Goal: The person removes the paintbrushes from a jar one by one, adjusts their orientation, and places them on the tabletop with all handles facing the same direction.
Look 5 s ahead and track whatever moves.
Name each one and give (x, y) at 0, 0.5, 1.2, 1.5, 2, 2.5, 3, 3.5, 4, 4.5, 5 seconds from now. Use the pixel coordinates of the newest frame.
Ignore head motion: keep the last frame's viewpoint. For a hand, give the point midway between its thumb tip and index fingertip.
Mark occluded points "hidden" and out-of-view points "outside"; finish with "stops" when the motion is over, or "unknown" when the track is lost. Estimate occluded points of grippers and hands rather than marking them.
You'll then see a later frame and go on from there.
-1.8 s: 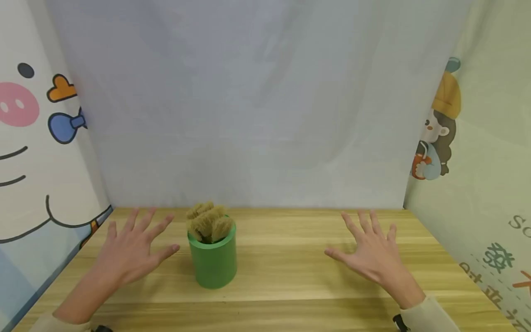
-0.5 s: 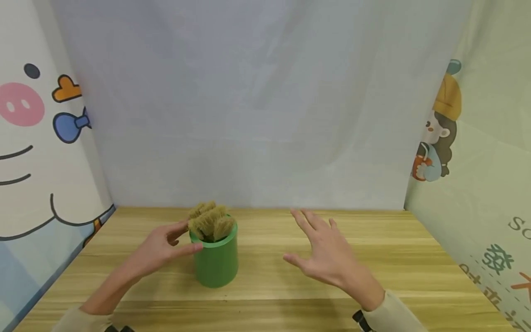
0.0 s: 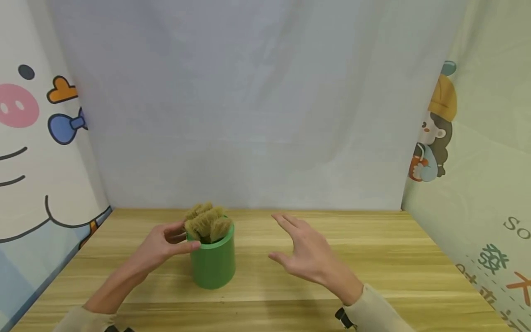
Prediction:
yellow-handled paintbrush: (219, 230) (219, 230) (219, 230) (216, 228) (219, 228) (217, 224) (218, 219) (222, 208) (232, 194) (250, 205) (261, 224)
right hand: (267, 230) (240, 227) (221, 223) (218, 222) (219, 222) (218, 213) (219, 203) (224, 183) (237, 167) (254, 176) (262, 194)

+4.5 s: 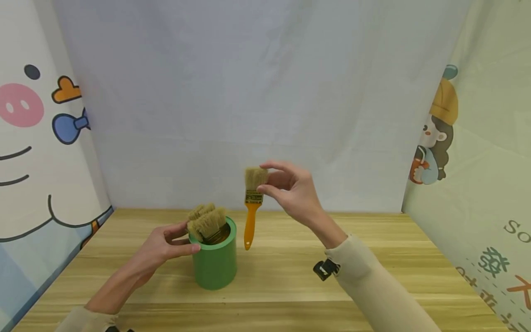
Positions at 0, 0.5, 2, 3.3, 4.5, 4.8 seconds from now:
yellow-handled paintbrush: (252, 207) (263, 226) (264, 259) (265, 269) stops
right hand: (256, 178) (264, 195) (264, 226) (264, 240) stops

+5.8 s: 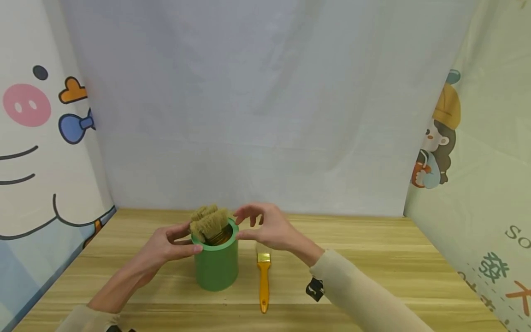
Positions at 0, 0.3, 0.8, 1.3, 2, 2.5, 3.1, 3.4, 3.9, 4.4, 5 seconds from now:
yellow-handled paintbrush: (215, 228) (215, 228) (209, 231) (214, 228) (216, 227) (219, 224) (226, 217) (228, 210) (238, 197) (257, 201) (275, 225)
right hand: (233, 223) (220, 224) (212, 228) (216, 222) (220, 220) (224, 214) (228, 198) (232, 186) (242, 170) (259, 173) (276, 196)

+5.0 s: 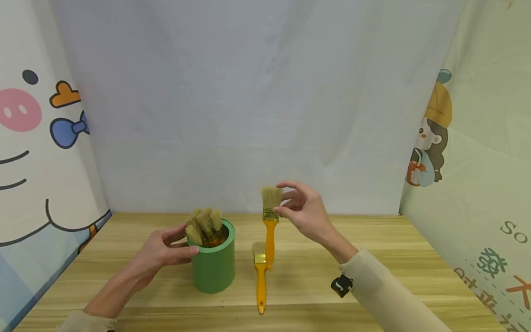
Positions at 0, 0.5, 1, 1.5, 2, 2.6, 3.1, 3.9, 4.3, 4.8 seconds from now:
yellow-handled paintbrush: (270, 226) (278, 245) (283, 257) (286, 264) (286, 269) (284, 271) stops
right hand: (271, 197) (276, 213) (280, 222) (283, 232) (284, 239) (281, 242) (281, 244) (280, 244) (279, 245) (278, 238)

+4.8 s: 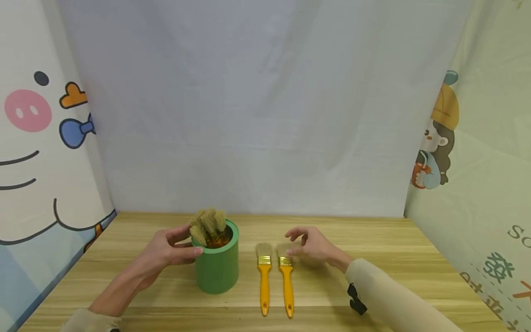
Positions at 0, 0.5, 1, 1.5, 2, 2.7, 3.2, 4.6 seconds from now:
right hand: (282, 240) (269, 239) (254, 233) (240, 222) (223, 217) (219, 217) (222, 220) (225, 202)

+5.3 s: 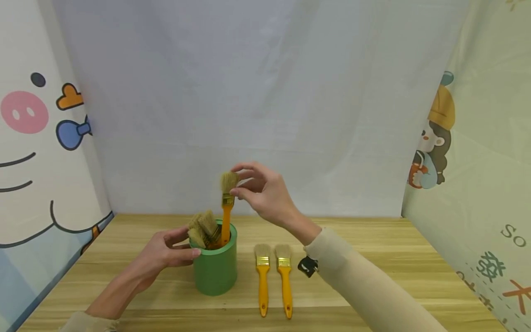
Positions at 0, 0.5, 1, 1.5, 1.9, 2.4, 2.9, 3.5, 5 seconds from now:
narrow yellow-handled paintbrush: (227, 209) (240, 202) (258, 219) (272, 238) (283, 250) (297, 258) (307, 268) (308, 274) (307, 277)
right hand: (230, 181) (243, 175) (259, 191) (271, 208) (281, 217) (294, 224) (302, 234) (301, 242) (298, 247)

